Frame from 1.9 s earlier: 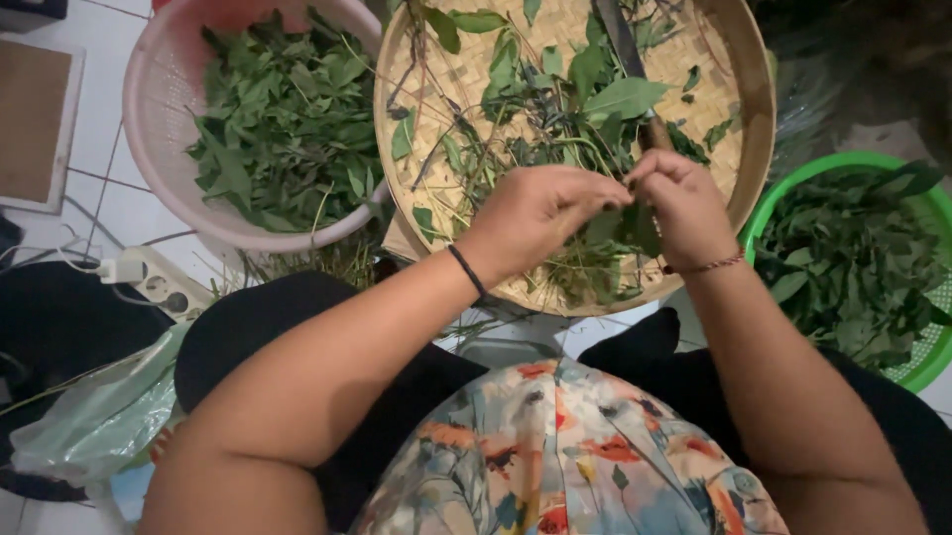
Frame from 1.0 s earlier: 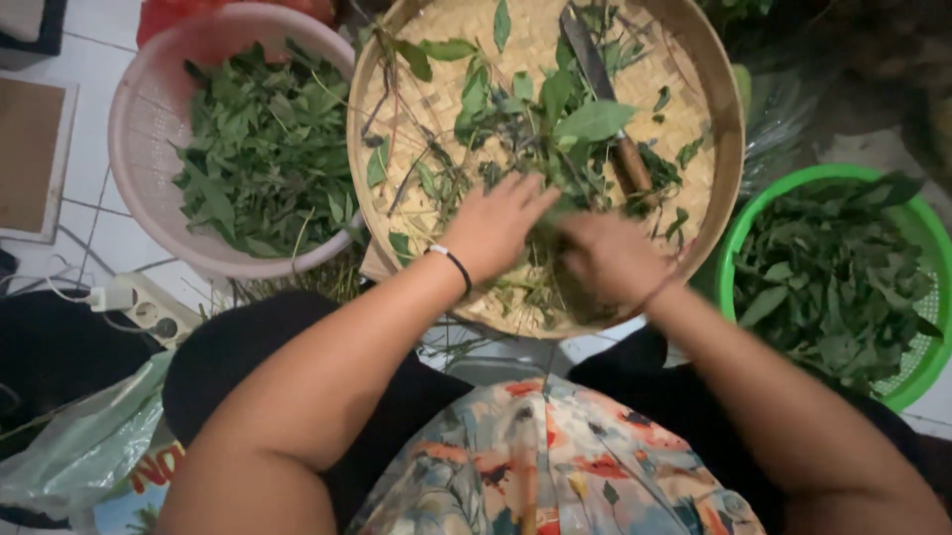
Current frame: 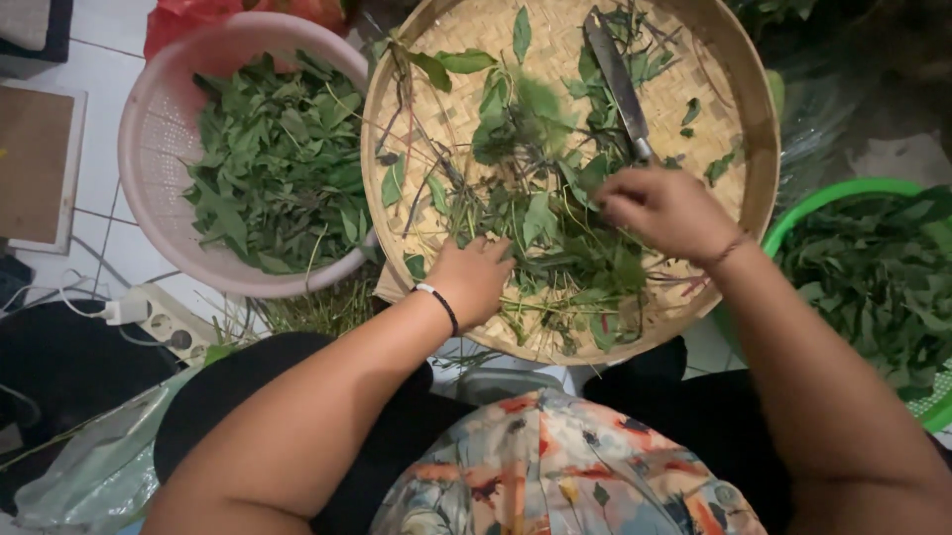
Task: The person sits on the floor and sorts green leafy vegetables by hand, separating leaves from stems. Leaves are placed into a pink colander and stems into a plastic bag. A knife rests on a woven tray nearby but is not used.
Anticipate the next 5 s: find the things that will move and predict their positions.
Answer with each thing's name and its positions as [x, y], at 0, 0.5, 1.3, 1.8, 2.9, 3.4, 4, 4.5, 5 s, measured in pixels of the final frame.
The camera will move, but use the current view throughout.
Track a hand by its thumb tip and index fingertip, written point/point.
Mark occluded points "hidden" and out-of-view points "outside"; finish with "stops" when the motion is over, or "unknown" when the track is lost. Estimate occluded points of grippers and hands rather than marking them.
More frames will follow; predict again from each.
knife with wooden handle: [628, 104] [628, 104] [522, 184] [530, 165] stops
sprig with large green leaves: [543, 116] [460, 175] stops
thin stem with small leaves: hidden hidden [604, 90] [600, 85] [597, 266] [595, 293] [705, 252] [765, 203] hidden
left hand: [489, 298]/[505, 261] [488, 304]/[486, 282] [483, 301]/[485, 284] [489, 297]/[486, 284] [589, 263]/[591, 251] [572, 294]/[577, 285] [549, 275]/[549, 274] [471, 254]/[462, 251] [456, 241]/[452, 212]
right hand: [617, 198]/[610, 191] [582, 248]/[570, 239] [585, 242]/[580, 206] [608, 115]/[604, 107] [618, 266]/[617, 253] [601, 298]/[602, 280] [709, 221]/[695, 211] [779, 215]/[770, 203] [605, 218]/[603, 195]

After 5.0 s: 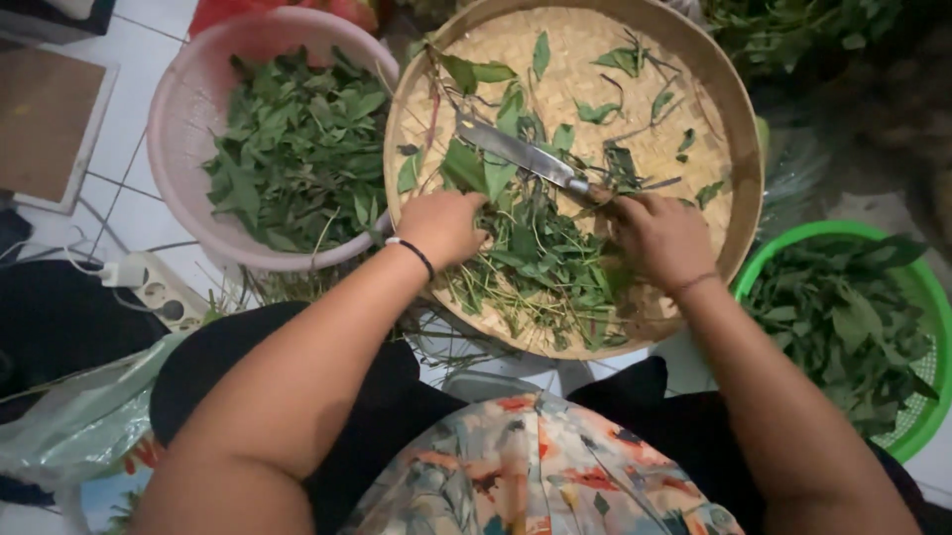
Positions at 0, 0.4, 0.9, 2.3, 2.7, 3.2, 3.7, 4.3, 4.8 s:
knife with wooden handle: [550, 168] [561, 161] [658, 120] [639, 122] stops
sprig with large green leaves: [479, 169] [479, 169] [492, 152] [465, 151] [428, 193] stops
left hand: [478, 236]/[476, 208] [478, 251]/[468, 219] [493, 218]/[466, 210] [493, 198]/[507, 166] [477, 247]/[499, 231] [530, 211]/[530, 192] [559, 233]/[547, 246] [550, 264]/[543, 259] [568, 283]/[562, 279]
right hand: [624, 230]/[624, 207] [639, 209]/[642, 187] [709, 194]/[715, 176] [509, 256]/[506, 243] [600, 155]/[601, 153] [608, 167]/[609, 167] [601, 232]/[601, 221] [602, 264]/[598, 246] [659, 235]/[655, 226]

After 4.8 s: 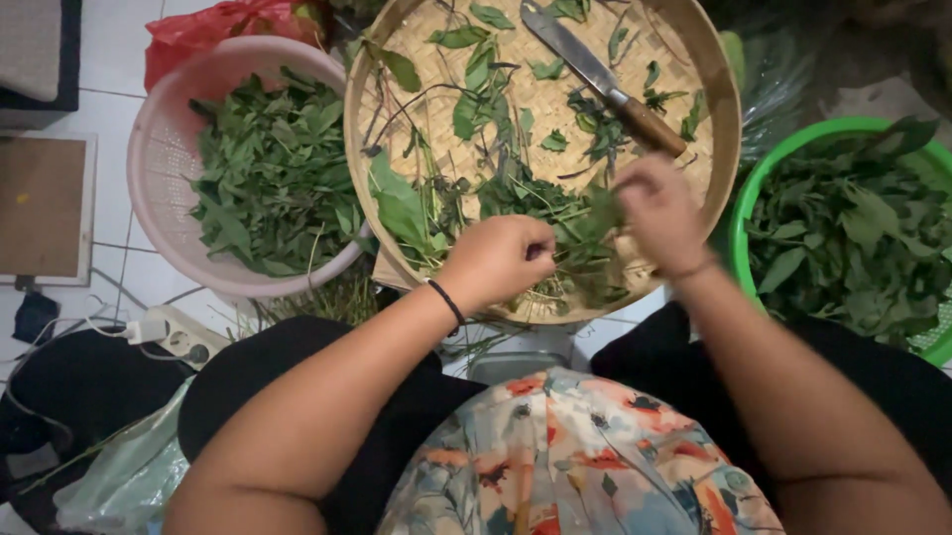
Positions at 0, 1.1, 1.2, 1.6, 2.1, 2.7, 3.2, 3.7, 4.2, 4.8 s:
sprig with large green leaves: [399, 205] [403, 218] [401, 217] [503, 107] [619, 93] hidden hidden hidden hidden hidden
sprig with broad pale green leaves: hidden hidden hidden hidden hidden [416, 87] [393, 134] stops
slender leafy stem: hidden hidden hidden hidden hidden hidden hidden [534, 225] [548, 200] [545, 201]
left hand: [546, 259]/[541, 256] [374, 171]/[372, 168] [370, 168]/[370, 164] [437, 174]/[448, 159] [521, 153]/[531, 162] [421, 152]/[421, 138] [459, 218]/[454, 209] [498, 226]/[502, 225] [492, 204]/[492, 202] [489, 198]/[488, 196]
right hand: [634, 190]/[628, 183] [409, 210]/[418, 198] [411, 214]/[419, 203] [527, 94]/[516, 87] [657, 109]/[656, 93] [595, 236]/[599, 228] [617, 189]/[616, 188] [558, 231]/[559, 218] [596, 195]/[595, 212] [612, 214]/[599, 197]

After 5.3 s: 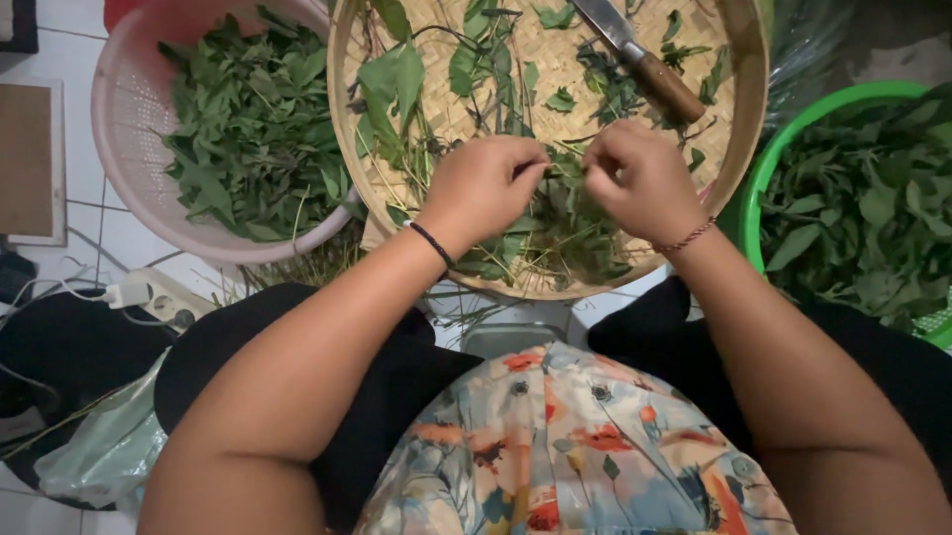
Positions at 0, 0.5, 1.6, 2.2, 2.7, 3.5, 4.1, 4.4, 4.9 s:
left hand: [540, 167]/[541, 163] [556, 158]/[559, 154] [478, 210]/[470, 196] [496, 253]/[517, 210] stops
right hand: [590, 170]/[590, 163] [606, 175]/[594, 168] [871, 140]/[866, 125] [655, 145]/[655, 139] [646, 151]/[646, 143] [750, 129]/[741, 116] [757, 103]/[751, 109] [622, 150]/[610, 144] [638, 108]/[638, 108]

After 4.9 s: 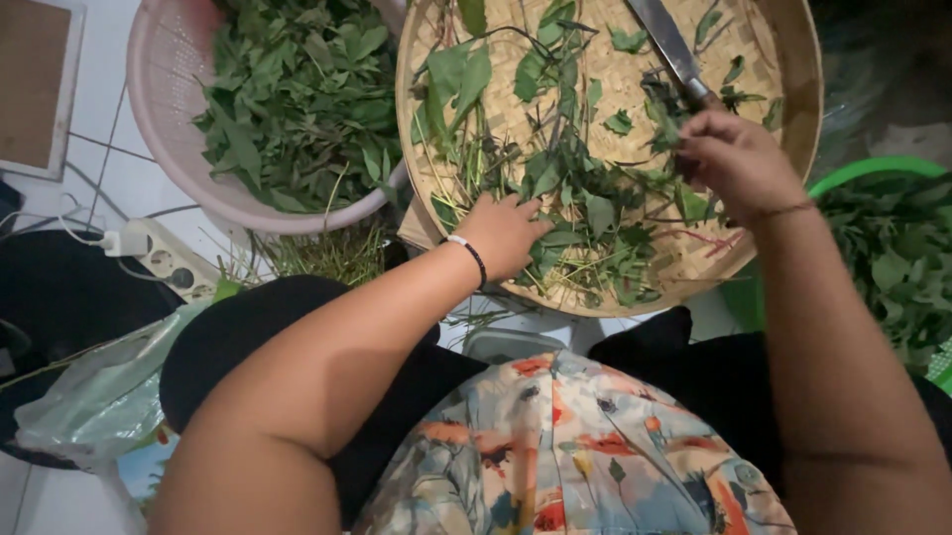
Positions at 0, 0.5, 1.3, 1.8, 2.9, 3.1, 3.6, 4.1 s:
small dark green sprig: hidden hidden [585, 155] [700, 156] [651, 202] [643, 190] [641, 214] [679, 210]
left hand: [521, 262]/[546, 224] [521, 260]/[546, 223] [519, 257]/[542, 225] [553, 237]/[556, 209] [607, 198]/[603, 207] [616, 202]/[622, 191] [605, 195]/[610, 195] [624, 209]/[637, 207]
right hand: [679, 144]/[680, 144] [606, 208]/[618, 198] [586, 165]/[593, 145] [697, 149]/[685, 143] [647, 227]/[636, 199] [630, 215]/[624, 208] [658, 220]/[657, 180] [687, 204]/[681, 194]

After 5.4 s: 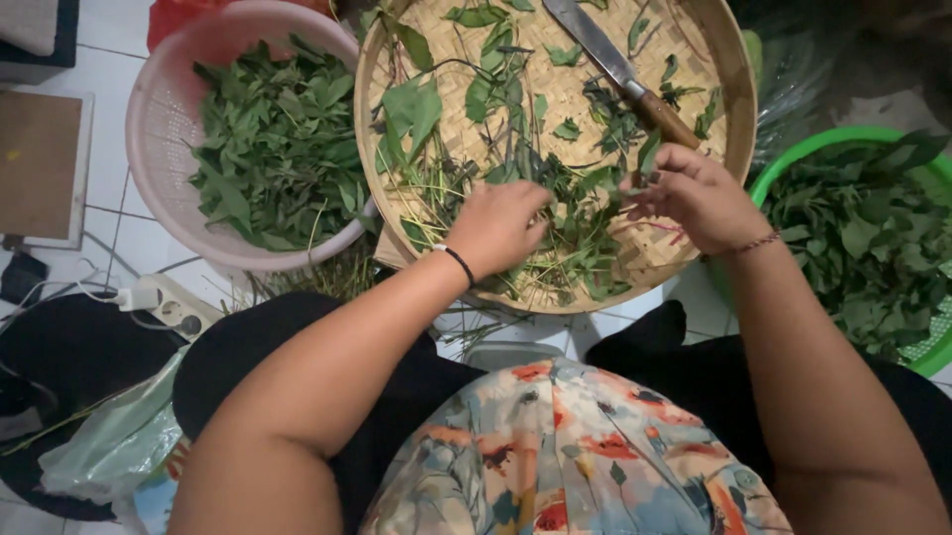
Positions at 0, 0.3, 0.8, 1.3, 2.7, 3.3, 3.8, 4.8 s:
left hand: [540, 230]/[544, 208] [575, 220]/[574, 211] [560, 219]/[564, 205] [571, 220]/[573, 205] [478, 261]/[480, 238] [480, 260]/[481, 233] [501, 197]/[490, 161] [465, 105]/[472, 100]
right hand: [654, 183]/[654, 180] [606, 197]/[604, 190] [608, 209]/[590, 194] [596, 226]/[595, 210] [563, 235]/[550, 213] [519, 187]/[513, 167] [554, 68]/[552, 66] [566, 80]/[560, 71]

